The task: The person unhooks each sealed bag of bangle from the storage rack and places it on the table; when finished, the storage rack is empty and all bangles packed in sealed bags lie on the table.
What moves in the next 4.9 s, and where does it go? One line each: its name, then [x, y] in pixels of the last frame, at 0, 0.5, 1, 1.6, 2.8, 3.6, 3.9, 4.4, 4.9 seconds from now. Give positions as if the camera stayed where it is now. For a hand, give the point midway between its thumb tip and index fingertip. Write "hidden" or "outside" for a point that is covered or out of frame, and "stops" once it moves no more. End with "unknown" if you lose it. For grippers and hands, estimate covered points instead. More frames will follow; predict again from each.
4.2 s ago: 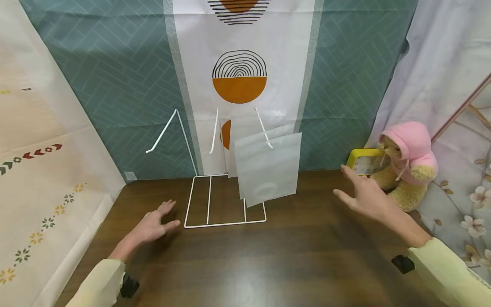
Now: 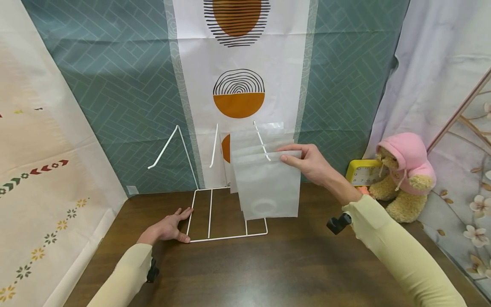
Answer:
sealed bag with white bangle: [269, 186] [272, 191] [274, 192] [296, 200] [335, 211] [323, 209] [320, 207] stops
right hand: [276, 156] [280, 157] [285, 160] [309, 169] [349, 178] [323, 174] [321, 175] [319, 175] [316, 176]

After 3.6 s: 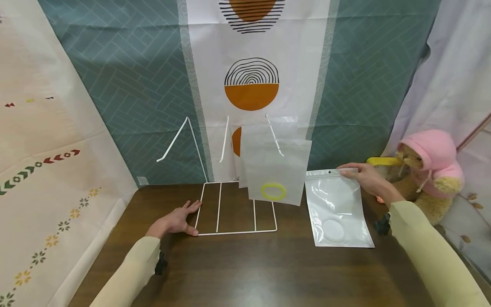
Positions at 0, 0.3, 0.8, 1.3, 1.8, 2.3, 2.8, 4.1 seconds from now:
right hand: [338, 171] [335, 172] [333, 172] [330, 173] [330, 172] [335, 160] [331, 149] [294, 149]

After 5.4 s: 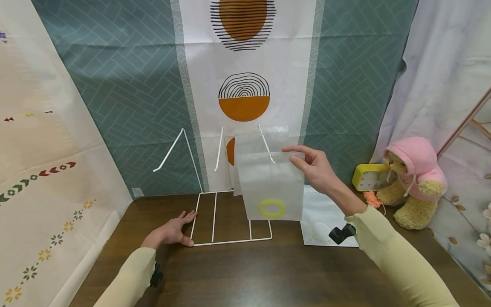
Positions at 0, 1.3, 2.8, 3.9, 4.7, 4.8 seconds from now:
sealed bag with yellow bangle: [272, 186] [306, 206] [411, 276] [386, 281] [378, 282] [378, 282]
right hand: [285, 154] [324, 170] [428, 228] [391, 248] [391, 243] [390, 240]

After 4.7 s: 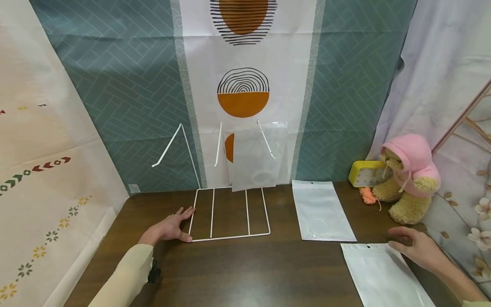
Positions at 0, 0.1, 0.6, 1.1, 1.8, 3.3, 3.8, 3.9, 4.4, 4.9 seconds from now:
right hand: [386, 238] [385, 235] [355, 210] [318, 177] [297, 147] [287, 132] [287, 134] [286, 135] [285, 137] [282, 138]

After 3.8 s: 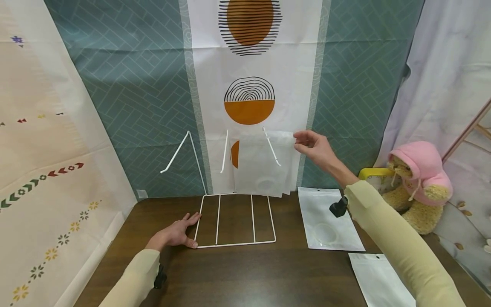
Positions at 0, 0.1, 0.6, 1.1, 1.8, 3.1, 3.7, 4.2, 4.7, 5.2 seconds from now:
sealed bag with clear bangle: [264, 165] [265, 165] [265, 164] [267, 165] [266, 166] [264, 169] [267, 171] [269, 174] [272, 181] [276, 187]
right hand: [293, 141] [292, 142] [291, 144] [288, 145] [278, 142] [275, 144] [277, 143] [281, 146] [283, 150] [286, 154]

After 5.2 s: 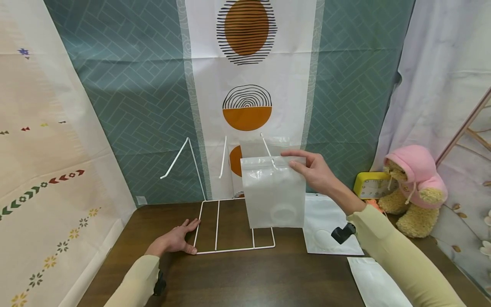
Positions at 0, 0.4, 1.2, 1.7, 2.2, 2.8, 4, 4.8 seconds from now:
sealed bag with clear bangle: [274, 192] [276, 195] [281, 200] [287, 209] [290, 222] [292, 252] [290, 284] [290, 304]
right hand: [283, 159] [286, 162] [293, 168] [302, 175] [306, 190] [312, 218] [295, 232] [289, 248]

